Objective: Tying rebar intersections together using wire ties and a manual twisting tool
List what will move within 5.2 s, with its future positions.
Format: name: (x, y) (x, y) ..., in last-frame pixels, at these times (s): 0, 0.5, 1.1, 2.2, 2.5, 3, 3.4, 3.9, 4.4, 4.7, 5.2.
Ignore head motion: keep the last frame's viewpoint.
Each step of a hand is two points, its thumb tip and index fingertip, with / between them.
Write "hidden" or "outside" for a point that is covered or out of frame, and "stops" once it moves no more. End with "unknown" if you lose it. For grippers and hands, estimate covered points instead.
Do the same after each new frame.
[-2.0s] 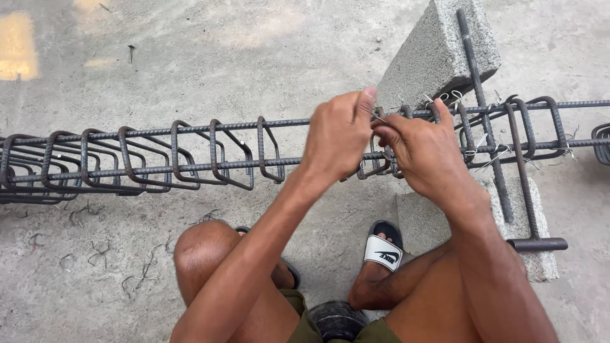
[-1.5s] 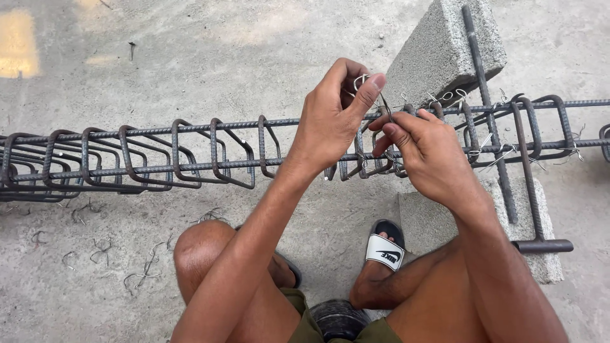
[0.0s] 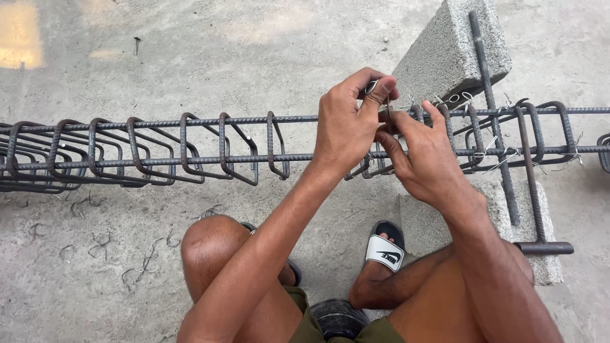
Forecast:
small wire-twisting hook: (387, 96) (381, 103) (392, 104) (381, 103) (378, 118) (382, 109) (387, 114) (396, 101) (401, 103) (394, 100) (389, 114)
silver wire tie: (389, 114) (387, 113) (395, 114) (395, 120) (393, 133) (391, 123) (399, 126) (413, 110) (416, 109) (407, 111) (397, 125)
left hand: (394, 79)/(397, 92) (384, 82)/(387, 103) (395, 97)/(403, 102) (380, 81)/(396, 82) (385, 99)/(399, 108) (392, 95)/(376, 110) (376, 98)/(364, 149) (378, 86)/(373, 134) (390, 90)/(374, 133) (383, 86)/(377, 132) (382, 97)/(359, 137)
right hand: (377, 137)/(380, 124) (375, 136)/(377, 126) (392, 117)/(380, 160) (399, 135)/(387, 137) (397, 145)/(381, 152) (388, 135)/(380, 129) (403, 143)/(386, 148) (425, 118)/(409, 120) (427, 115)/(418, 119) (405, 124)/(402, 114) (395, 128)/(393, 147)

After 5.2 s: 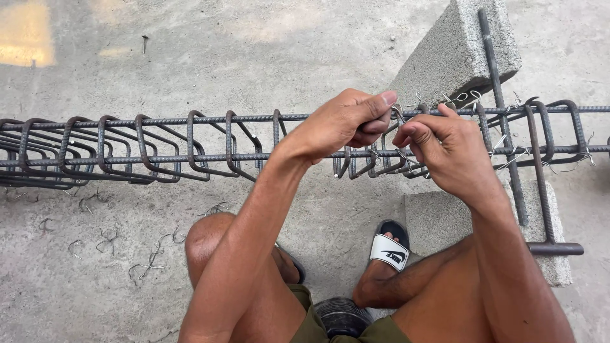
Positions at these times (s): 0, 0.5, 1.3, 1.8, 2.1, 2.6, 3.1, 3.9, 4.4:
small wire-twisting hook: (395, 110) (377, 77) hidden hidden hidden hidden hidden hidden hidden
silver wire tie: (402, 121) (396, 104) hidden hidden hidden hidden hidden hidden hidden
left hand: (387, 92)/(363, 133) (365, 60)/(352, 102) (334, 115)/(332, 121) (334, 113)/(333, 121) (326, 110)/(327, 116) (330, 114)/(331, 120) (324, 109)/(328, 113) (334, 98)/(336, 97) (339, 98)/(331, 92)
right hand: (400, 124)/(398, 143) (401, 117)/(403, 110) (397, 125)/(406, 149) (366, 130)/(369, 129) (369, 128)/(374, 134) (368, 128)/(373, 130) (361, 128)/(366, 129) (361, 118)/(364, 114) (367, 115)/(373, 115)

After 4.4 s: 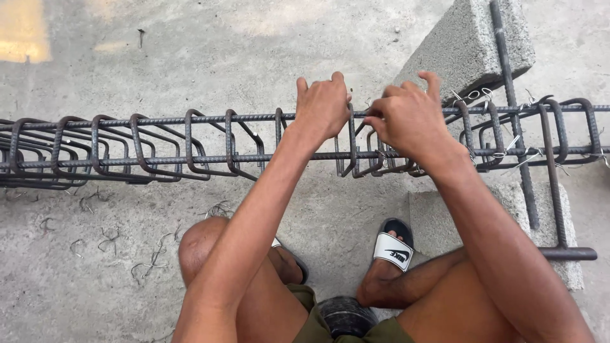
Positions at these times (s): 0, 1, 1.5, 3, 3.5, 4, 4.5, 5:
T-handled steel hook bar: (553, 186) (553, 186) (553, 186) (565, 186) (441, 184) (420, 152) (419, 158) (412, 180)
left hand: (345, 99)/(337, 93) (374, 113)/(343, 109) (361, 98)/(344, 116) (348, 107)/(340, 107) (344, 103)/(344, 106) (345, 104)/(347, 108) (346, 104)/(347, 107) (353, 106)/(344, 105)
right hand: (375, 117)/(381, 117) (379, 106)/(390, 94) (406, 104)/(416, 96) (561, 208)/(567, 206) (474, 212)/(471, 189) (454, 170)/(446, 154) (441, 173)/(439, 157) (431, 205)/(420, 187)

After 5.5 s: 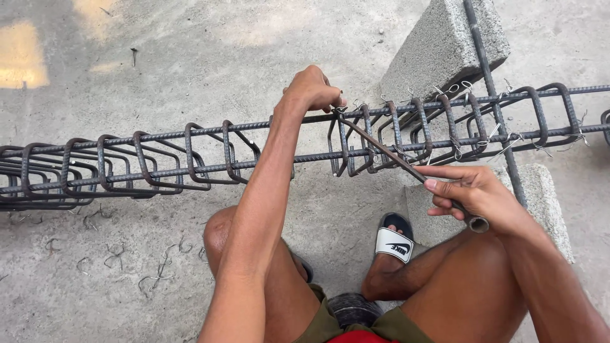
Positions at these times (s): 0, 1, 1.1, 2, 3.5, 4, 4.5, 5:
T-handled steel hook bar: (408, 169) (380, 174) (378, 172) (377, 171) (358, 201) (330, 201) (342, 191) (333, 188)
left hand: (342, 103)/(335, 103) (333, 101)/(330, 102) (330, 99)/(329, 100) (335, 102)/(336, 101) (339, 103)/(335, 99) (334, 109)/(330, 104) (329, 108)/(329, 108) (350, 89)/(325, 102)
right hand: (431, 185)/(416, 173) (418, 210)/(389, 193) (415, 210)/(386, 192) (415, 201)/(391, 186) (386, 221)/(369, 209) (345, 242)/(341, 216) (348, 226)/(351, 201) (345, 224)/(347, 202)

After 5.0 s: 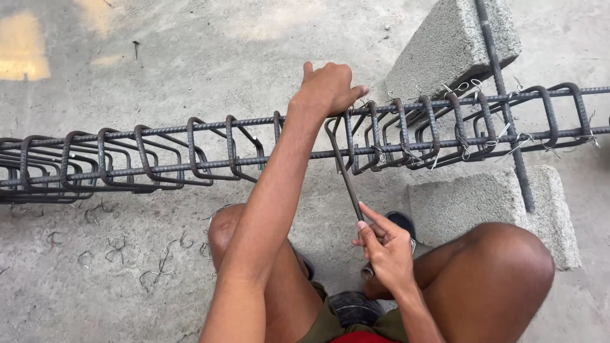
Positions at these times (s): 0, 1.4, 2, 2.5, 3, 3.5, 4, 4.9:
T-handled steel hook bar: (351, 192) (350, 168) (342, 177) (342, 184) (347, 190) (364, 192) (370, 190) (387, 183)
left hand: (367, 90)/(341, 103) (356, 86)/(349, 87) (358, 112)/(338, 102) (366, 108)/(344, 102) (363, 100)/(349, 103) (362, 106)/(348, 110) (364, 98)/(351, 104) (359, 98)/(359, 104)
right hand: (360, 229)/(361, 206) (351, 190)/(353, 173) (346, 209)/(347, 189) (350, 212)/(348, 193) (351, 223)/(353, 202) (367, 226)/(367, 206) (381, 218)/(375, 200) (400, 213)/(397, 193)

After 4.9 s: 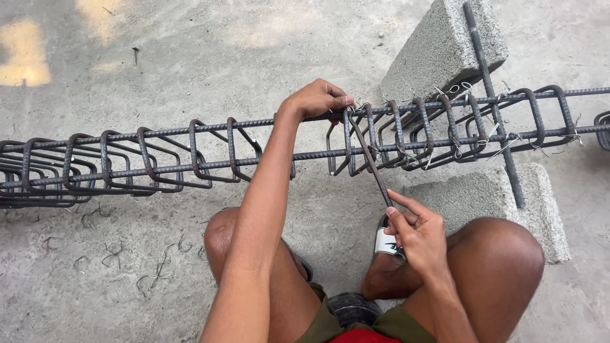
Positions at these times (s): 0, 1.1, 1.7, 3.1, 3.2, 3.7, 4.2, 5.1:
T-handled steel hook bar: (379, 183) (377, 185) (370, 185) (410, 191) (410, 188) (362, 165) (351, 165) (352, 164)
left hand: (351, 101)/(352, 107) (344, 100)/(344, 105) (343, 99)/(338, 104) (336, 107)/(346, 109) (336, 109)/(344, 107) (330, 109)/(336, 106) (329, 108)/(335, 110) (325, 110)/(332, 112)
right hand: (392, 212)/(389, 192) (386, 211)/(384, 192) (377, 214)/(376, 193) (417, 228)/(421, 201) (415, 227)/(420, 201) (361, 196)/(366, 177) (354, 195)/(355, 177) (353, 193)/(356, 177)

